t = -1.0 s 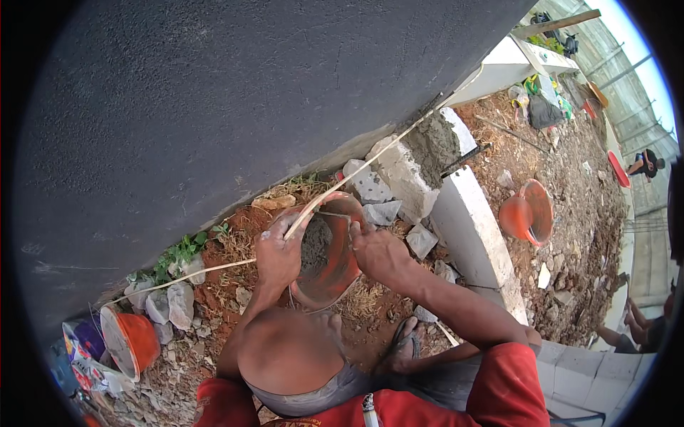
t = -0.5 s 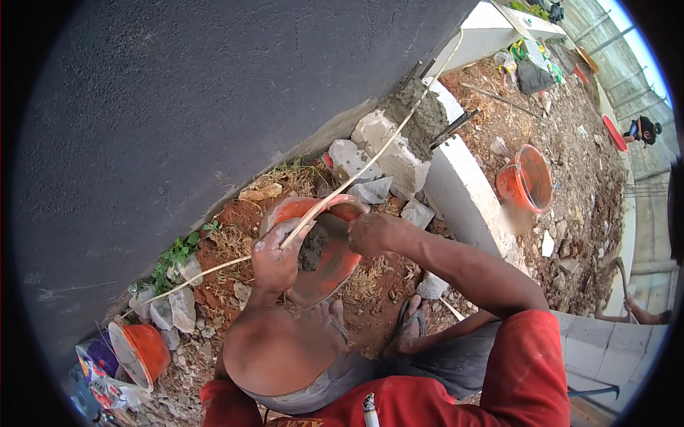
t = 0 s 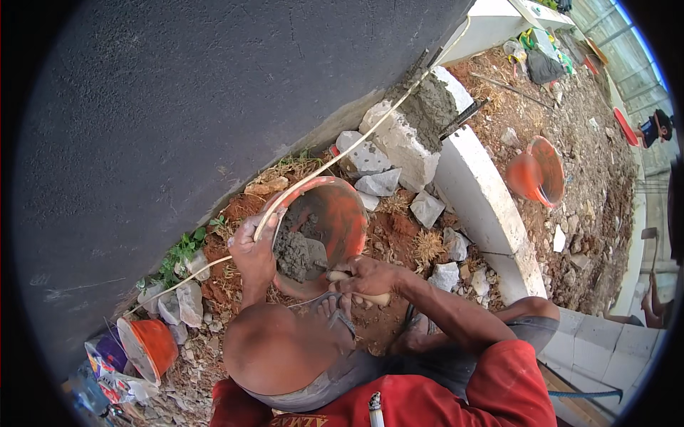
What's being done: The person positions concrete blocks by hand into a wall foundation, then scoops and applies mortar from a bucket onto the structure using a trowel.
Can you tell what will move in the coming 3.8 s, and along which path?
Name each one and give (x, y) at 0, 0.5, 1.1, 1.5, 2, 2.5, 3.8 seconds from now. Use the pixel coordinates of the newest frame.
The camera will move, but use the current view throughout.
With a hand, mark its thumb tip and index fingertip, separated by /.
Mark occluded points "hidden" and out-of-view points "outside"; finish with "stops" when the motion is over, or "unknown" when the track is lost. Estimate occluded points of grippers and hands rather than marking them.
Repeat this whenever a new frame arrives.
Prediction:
orange mortar bucket: (316, 237) (304, 223) (290, 219) (291, 217) (305, 223) (310, 225) (313, 245)
wooden-handled trowel: (318, 268) (342, 241) (468, 87) (460, 119) (326, 221) (301, 213) (325, 255)
long white cable: (301, 183) (296, 160) (283, 159) (288, 154) (292, 163) (305, 163) (310, 199)
left hand: (272, 217)/(274, 215) (249, 198)/(254, 199) (229, 211)/(235, 213) (228, 207)/(236, 211) (265, 195)/(263, 189) (272, 194)/(271, 186) (284, 232)/(283, 221)
right hand: (333, 289)/(335, 286) (362, 270)/(351, 265) (463, 118)/(473, 110) (449, 138)/(458, 129) (367, 249)/(363, 221) (324, 244)/(322, 227) (343, 269)/(343, 269)

